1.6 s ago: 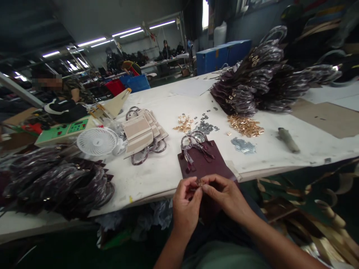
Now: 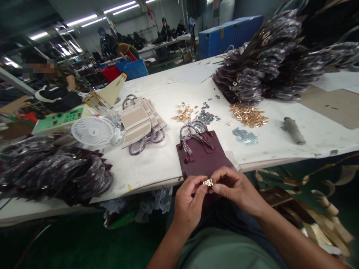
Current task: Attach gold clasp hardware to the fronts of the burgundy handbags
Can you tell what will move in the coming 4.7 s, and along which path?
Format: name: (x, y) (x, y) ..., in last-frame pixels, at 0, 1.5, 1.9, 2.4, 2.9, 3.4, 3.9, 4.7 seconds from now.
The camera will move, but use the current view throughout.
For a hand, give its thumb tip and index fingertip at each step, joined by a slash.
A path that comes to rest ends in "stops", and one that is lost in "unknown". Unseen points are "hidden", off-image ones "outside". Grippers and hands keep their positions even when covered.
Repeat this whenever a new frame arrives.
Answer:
burgundy handbag panel with handle: (208, 164) (198, 172) (198, 169) (204, 166) (202, 167) (203, 167) (204, 166) (206, 165)
gold turn-lock clasp: (208, 182) (196, 160) (203, 158) (211, 147) (202, 150) stops
left hand: (205, 185)/(208, 180) (186, 170)/(178, 159) (187, 158)/(176, 150) (195, 153)/(198, 151) stops
right hand: (212, 186)/(212, 183) (197, 162)/(196, 161) (204, 159)/(204, 156) (210, 149)/(207, 145) (205, 149)/(199, 148) (204, 150)/(197, 152) stops

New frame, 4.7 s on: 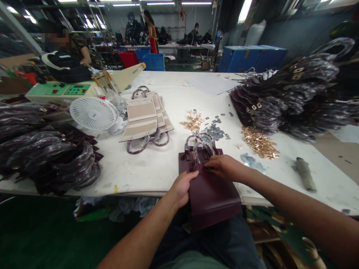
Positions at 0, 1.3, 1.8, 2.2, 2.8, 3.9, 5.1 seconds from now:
burgundy handbag panel with handle: (212, 191) (213, 193) (218, 191) (218, 191) (217, 190) (216, 199) (211, 195)
gold turn-lock clasp: (208, 169) (212, 170) (218, 170) (216, 171) (214, 172) hidden hidden
left hand: (201, 174)/(205, 170) (202, 176)/(205, 172) (203, 178)/(205, 173) (204, 177)/(205, 172) (205, 175)/(205, 171) (205, 180)/(206, 177) (202, 177)/(204, 175)
right hand: (211, 170)/(205, 170) (215, 172)/(208, 170) (222, 172)/(215, 171) (218, 174)/(214, 173) (216, 173)/(212, 176) (212, 178)/(209, 180) (210, 175)/(207, 177)

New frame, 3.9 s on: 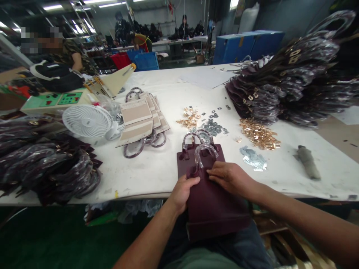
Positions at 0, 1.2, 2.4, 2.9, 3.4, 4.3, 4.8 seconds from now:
burgundy handbag panel with handle: (215, 197) (209, 194) (207, 194) (210, 179) (210, 180) (212, 197) (206, 202)
gold turn-lock clasp: hidden hidden (207, 167) (203, 163) (203, 163) (208, 172) (203, 176)
handful of gold metal plates: hidden hidden hidden (260, 130) (254, 145) (259, 156) (259, 156)
small gold strap fitting: hidden hidden hidden hidden hidden (256, 164) (200, 179)
left hand: (202, 179)/(204, 175) (199, 176)/(201, 173) (202, 171)/(197, 164) (194, 164)/(186, 156) (192, 162)/(180, 154) (190, 177)/(190, 175) (193, 178)/(189, 177)
right hand: (210, 176)/(207, 178) (208, 173)/(205, 175) (217, 180)/(211, 167) (254, 131)/(266, 125) (252, 152)/(247, 146) (257, 165)/(254, 166) (200, 183)/(203, 180)

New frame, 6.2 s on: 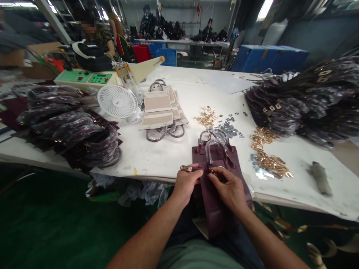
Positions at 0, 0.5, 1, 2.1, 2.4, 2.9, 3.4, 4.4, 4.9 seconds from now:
burgundy handbag panel with handle: (216, 194) (216, 195) (216, 194) (218, 187) (222, 183) (234, 188) (228, 189) (221, 184) (220, 182)
small gold strap fitting: (211, 171) (208, 171) (205, 170) (204, 165) hidden hidden hidden (204, 170) (206, 171)
small gold strap fitting: hidden hidden hidden hidden hidden (271, 153) (244, 167) (236, 162) (225, 166)
left hand: (205, 172)/(204, 166) (206, 170)/(204, 166) (203, 167)/(203, 166) (204, 162)/(196, 158) (208, 162)/(200, 151) (223, 165)/(225, 160) (232, 167)/(238, 158) (224, 158)/(229, 153) (229, 157)/(232, 157)
right hand: (211, 174)/(210, 170) (207, 172)/(207, 169) (207, 171)/(205, 172) (239, 171)/(237, 170) (266, 163)/(264, 159) (275, 157)/(268, 155) (248, 169)/(243, 166) (236, 163)/(235, 166) (228, 169)/(225, 169)

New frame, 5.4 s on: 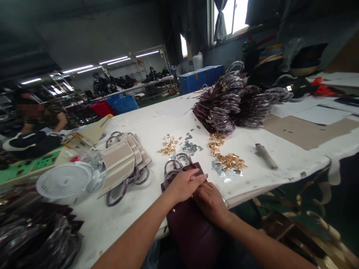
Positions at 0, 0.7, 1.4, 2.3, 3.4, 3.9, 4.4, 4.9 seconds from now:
burgundy handbag panel with handle: (191, 215) (199, 225) (208, 238) (211, 246) (210, 247) (210, 247) (210, 250) (213, 251)
gold turn-lock clasp: hidden hidden (198, 213) (203, 221) (200, 225) (201, 227) (202, 230) (203, 230)
small gold strap fitting: (173, 210) (176, 217) (185, 232) (187, 238) (187, 245) (187, 245) (186, 250) (189, 250)
small gold strap fitting: (193, 192) (197, 186) (211, 198) (217, 201) (217, 206) (216, 207) (216, 206) (218, 211)
left hand: (204, 177)/(200, 170) (195, 198)/(190, 193) (208, 205)/(209, 199) (215, 208)/(212, 204) (215, 214)/(208, 201) (216, 214)/(211, 205) (215, 218)/(212, 209) (215, 218)/(213, 209)
right hand: (195, 196)/(192, 197) (199, 187)/(197, 186) (215, 201)/(212, 198) (221, 207)/(217, 203) (221, 210)/(219, 209) (219, 211)/(216, 210) (220, 213)/(215, 210) (221, 214)/(217, 212)

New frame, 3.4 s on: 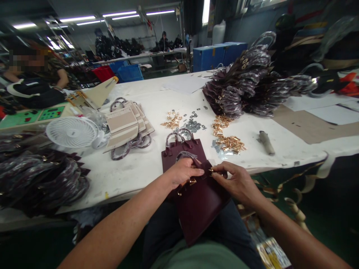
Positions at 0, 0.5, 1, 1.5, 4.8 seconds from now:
burgundy handbag panel with handle: (199, 197) (199, 197) (199, 198) (200, 200) (121, 185)
left hand: (208, 174)/(203, 166) (208, 175)/(205, 169) (207, 177)/(206, 171) (207, 178)/(206, 171) (65, 167)/(74, 154)
right hand: (214, 173)/(211, 172) (211, 173)/(209, 173) (212, 175)/(208, 172) (213, 176)/(209, 174) (137, 184)/(134, 178)

